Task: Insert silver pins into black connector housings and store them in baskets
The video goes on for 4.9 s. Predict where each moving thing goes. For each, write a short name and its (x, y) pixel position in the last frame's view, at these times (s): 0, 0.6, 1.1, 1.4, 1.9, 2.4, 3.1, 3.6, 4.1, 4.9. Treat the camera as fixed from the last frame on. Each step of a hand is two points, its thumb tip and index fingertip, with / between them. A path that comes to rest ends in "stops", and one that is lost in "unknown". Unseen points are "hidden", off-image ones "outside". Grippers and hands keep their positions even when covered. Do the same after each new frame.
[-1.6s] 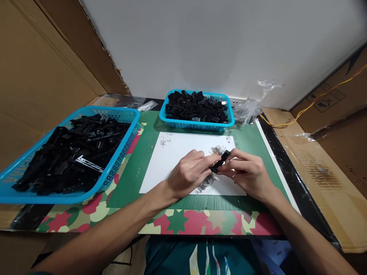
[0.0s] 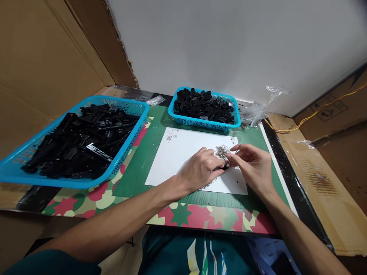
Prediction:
black connector housing: (224, 164) (222, 166) (221, 165) (221, 165) (225, 154) (199, 127) (210, 135) (213, 137) (215, 140) (217, 139)
left hand: (224, 170)/(221, 170) (223, 169)/(219, 172) (223, 169)/(219, 171) (224, 169)/(221, 170) (223, 160)/(220, 156) (200, 132)/(197, 131) (212, 141)/(213, 142) (214, 142)/(215, 146) (215, 147)/(220, 149) (216, 148)/(220, 150)
right hand: (226, 155)/(231, 153) (226, 159)/(231, 163) (226, 157)/(232, 160) (225, 158)/(232, 163) (264, 137)/(260, 136) (230, 152)/(229, 155) (218, 166)/(216, 168) (230, 147)/(229, 148) stops

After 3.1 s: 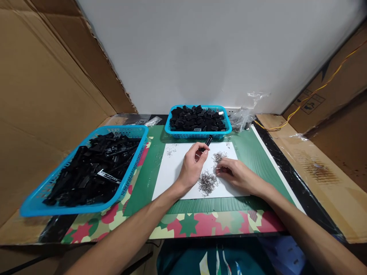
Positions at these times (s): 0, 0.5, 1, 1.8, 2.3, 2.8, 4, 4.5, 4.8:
black connector housing: (205, 145) (208, 146) (211, 148) (212, 148) (213, 148) (213, 149) (214, 148) (217, 154) (222, 168)
left hand: (208, 150)/(209, 151) (209, 151)/(212, 154) (212, 155)/(217, 156) (213, 156)/(217, 157) (213, 156)/(218, 157) (213, 157)/(218, 158) (213, 157)/(218, 157) (218, 159)/(219, 150) (228, 174)/(229, 170)
right hand: (218, 172)/(217, 175) (227, 152)/(227, 153) (226, 151)/(229, 154) (229, 151)/(229, 153) (229, 151)/(229, 153) (229, 153)/(229, 153) (231, 148)/(232, 153) (231, 148)/(233, 150) (228, 161)/(234, 165)

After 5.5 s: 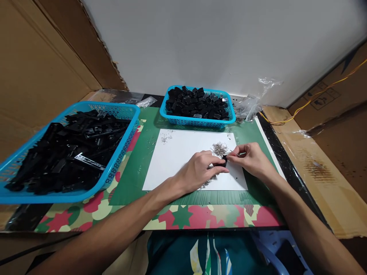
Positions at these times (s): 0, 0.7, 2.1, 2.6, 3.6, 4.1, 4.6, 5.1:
black connector housing: (221, 162) (221, 161) (221, 159) (223, 158) (223, 160) (224, 162) (224, 163) (197, 127)
left hand: (229, 171)/(228, 164) (225, 168)/(226, 162) (225, 167)/(225, 161) (223, 164)/(225, 161) (223, 167)/(226, 163) (224, 170)/(227, 164) (222, 168)/(226, 163) (202, 126)/(203, 128)
right hand: (226, 157)/(230, 162) (224, 157)/(228, 161) (226, 155)/(226, 159) (228, 155)/(227, 159) (240, 141)/(238, 144) (231, 143)/(234, 150) (230, 148)/(235, 154) (245, 135)/(241, 140)

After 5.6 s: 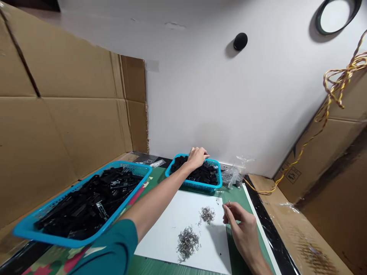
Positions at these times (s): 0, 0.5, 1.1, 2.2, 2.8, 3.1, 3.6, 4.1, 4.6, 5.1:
black connector housing: hidden hidden hidden (188, 205) (221, 229) stops
left hand: (210, 155)/(208, 152) (207, 161)/(205, 159) (165, 157)/(164, 161) (187, 208)/(188, 205) (220, 239)/(216, 234) (221, 241)/(215, 236) (221, 241)/(216, 236) (220, 238)/(217, 234) stops
right hand: (225, 208)/(223, 212) (219, 209)/(219, 217) (220, 227)/(219, 229) (224, 221)/(229, 210) (230, 229)/(231, 217) (232, 230)/(230, 218) (232, 227)/(226, 219) (223, 219)/(222, 215) (234, 206)/(233, 213) (228, 209)/(234, 218)

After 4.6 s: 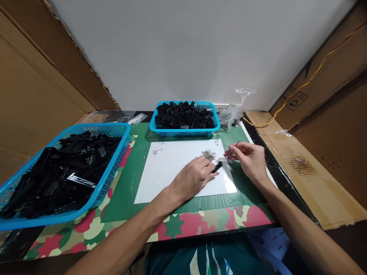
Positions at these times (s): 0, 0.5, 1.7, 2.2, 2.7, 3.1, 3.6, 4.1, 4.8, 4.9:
black connector housing: (217, 167) (217, 166) (201, 147) (202, 146) (199, 148) (199, 146) (207, 148) (210, 155) stops
left hand: (218, 173)/(213, 173) (218, 173)/(215, 171) (202, 150)/(204, 144) (207, 154)/(207, 147) (201, 153)/(203, 148) (199, 152)/(202, 149) (209, 154)/(211, 152) (212, 154)/(214, 157) stops
right hand: (230, 145)/(229, 151) (225, 149)/(230, 155) (217, 157)/(217, 159) (218, 154)/(220, 156) (215, 149)/(216, 150) (227, 149)/(223, 151) (216, 149)/(217, 146) (216, 155)/(212, 153) (213, 156)/(208, 153) (212, 158)/(207, 154)

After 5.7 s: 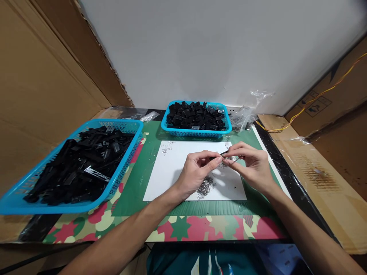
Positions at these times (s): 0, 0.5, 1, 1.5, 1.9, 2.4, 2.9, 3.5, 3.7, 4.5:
black connector housing: (223, 154) (224, 160) (230, 176) (230, 177) (229, 178) (230, 178) (230, 178) (227, 171) (197, 142) (201, 145)
left hand: (225, 159)/(224, 160) (226, 167)/(227, 156) (234, 186)/(234, 187) (233, 185)/(234, 188) (233, 185)/(234, 188) (230, 184)/(233, 190) (231, 186)/(233, 190) (230, 173)/(230, 176) (205, 144)/(203, 142) (206, 148)/(206, 152)
right hand: (225, 161)/(224, 156) (240, 155)/(243, 160) (238, 173)/(240, 178) (236, 174)/(240, 180) (239, 177)/(236, 178) (246, 163)/(244, 163) (237, 166)/(241, 169) (243, 160)/(246, 164) (244, 158)/(239, 160) (216, 174)/(214, 178)

